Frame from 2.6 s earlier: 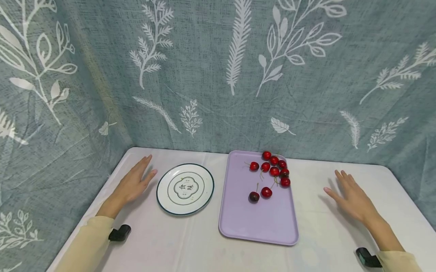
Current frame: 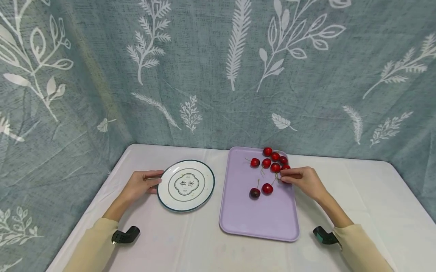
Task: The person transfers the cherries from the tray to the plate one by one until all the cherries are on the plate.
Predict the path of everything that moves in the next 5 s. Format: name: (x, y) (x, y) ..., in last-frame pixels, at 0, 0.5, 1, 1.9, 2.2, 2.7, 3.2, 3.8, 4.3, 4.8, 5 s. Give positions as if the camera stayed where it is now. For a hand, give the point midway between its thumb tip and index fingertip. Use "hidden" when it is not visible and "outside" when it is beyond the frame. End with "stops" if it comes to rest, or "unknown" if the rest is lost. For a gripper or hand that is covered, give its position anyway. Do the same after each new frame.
red cherry: (268, 189) (268, 189) (269, 191) (257, 177) (246, 180) (223, 185) (214, 173) (202, 180) (199, 178) stops
right hand: (270, 175) (264, 177) (265, 178) (258, 169) (248, 171) (225, 175) (214, 174) (207, 173) (228, 170) (247, 173) (248, 177)

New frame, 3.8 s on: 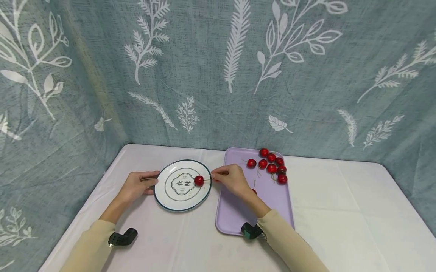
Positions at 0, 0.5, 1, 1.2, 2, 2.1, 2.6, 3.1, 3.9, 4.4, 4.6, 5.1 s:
dark red cherry: (254, 192) (254, 192) (254, 192) (254, 192) (250, 195) (251, 194) (248, 188) (248, 186) (234, 178) (209, 179) (199, 183) (188, 185)
right hand: (204, 174) (225, 171) (243, 174) (245, 178) (247, 184) (248, 185) (252, 186) (252, 185) (239, 181) (215, 181) (205, 184) (192, 186)

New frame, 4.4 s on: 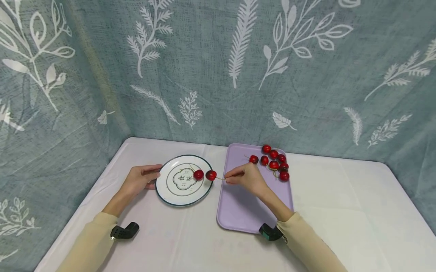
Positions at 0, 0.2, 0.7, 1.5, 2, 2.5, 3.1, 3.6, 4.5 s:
dark red cherry: (211, 175) (201, 180) (190, 181) (187, 188) stops
red cherry: (253, 159) (253, 159) (253, 159) (253, 159) hidden hidden (248, 164) (230, 163) (200, 164)
right hand: (218, 177) (207, 181) (194, 182) (203, 174) (226, 155) (233, 153) (231, 154) (222, 156) (195, 159)

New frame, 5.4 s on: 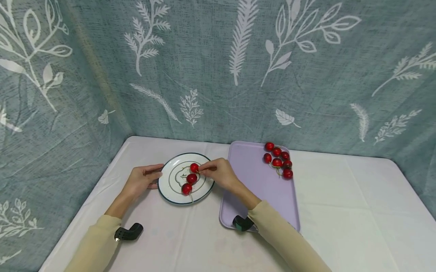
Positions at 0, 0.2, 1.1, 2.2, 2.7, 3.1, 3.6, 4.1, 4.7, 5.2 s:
red cherry: (268, 158) (268, 158) (268, 158) (268, 158) (258, 160) (259, 161) (260, 164) (260, 164) (260, 168) (259, 169)
right hand: (192, 170) (195, 170) (242, 155) (260, 163) (256, 161) (250, 161) (246, 148) (237, 154) (238, 161) (240, 156)

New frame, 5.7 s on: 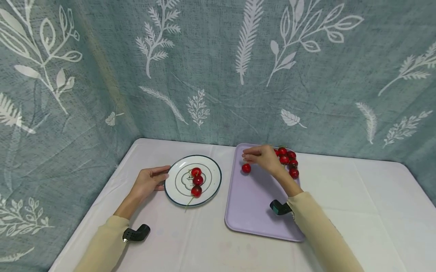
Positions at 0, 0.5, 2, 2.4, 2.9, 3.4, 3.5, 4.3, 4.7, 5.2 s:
red cherry: (246, 168) (218, 166) (207, 178) stops
right hand: (235, 153) (219, 156) (228, 153) (260, 139) (271, 143) (270, 143) (271, 144) (270, 145) (270, 148) (267, 152)

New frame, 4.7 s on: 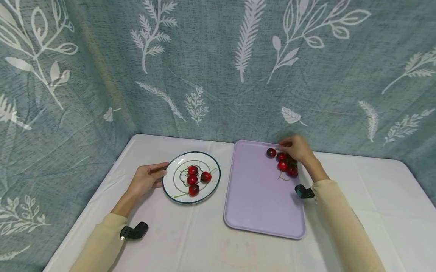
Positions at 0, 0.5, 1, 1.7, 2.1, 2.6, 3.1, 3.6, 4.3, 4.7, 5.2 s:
red cherry: (271, 153) (270, 153) (269, 152) (264, 149) (247, 147) (223, 153) (209, 166) (203, 167) stops
right hand: (270, 146) (266, 149) (266, 148) (261, 142) (247, 142) (225, 148) (209, 158) (208, 162) (213, 159) (232, 145) (263, 147)

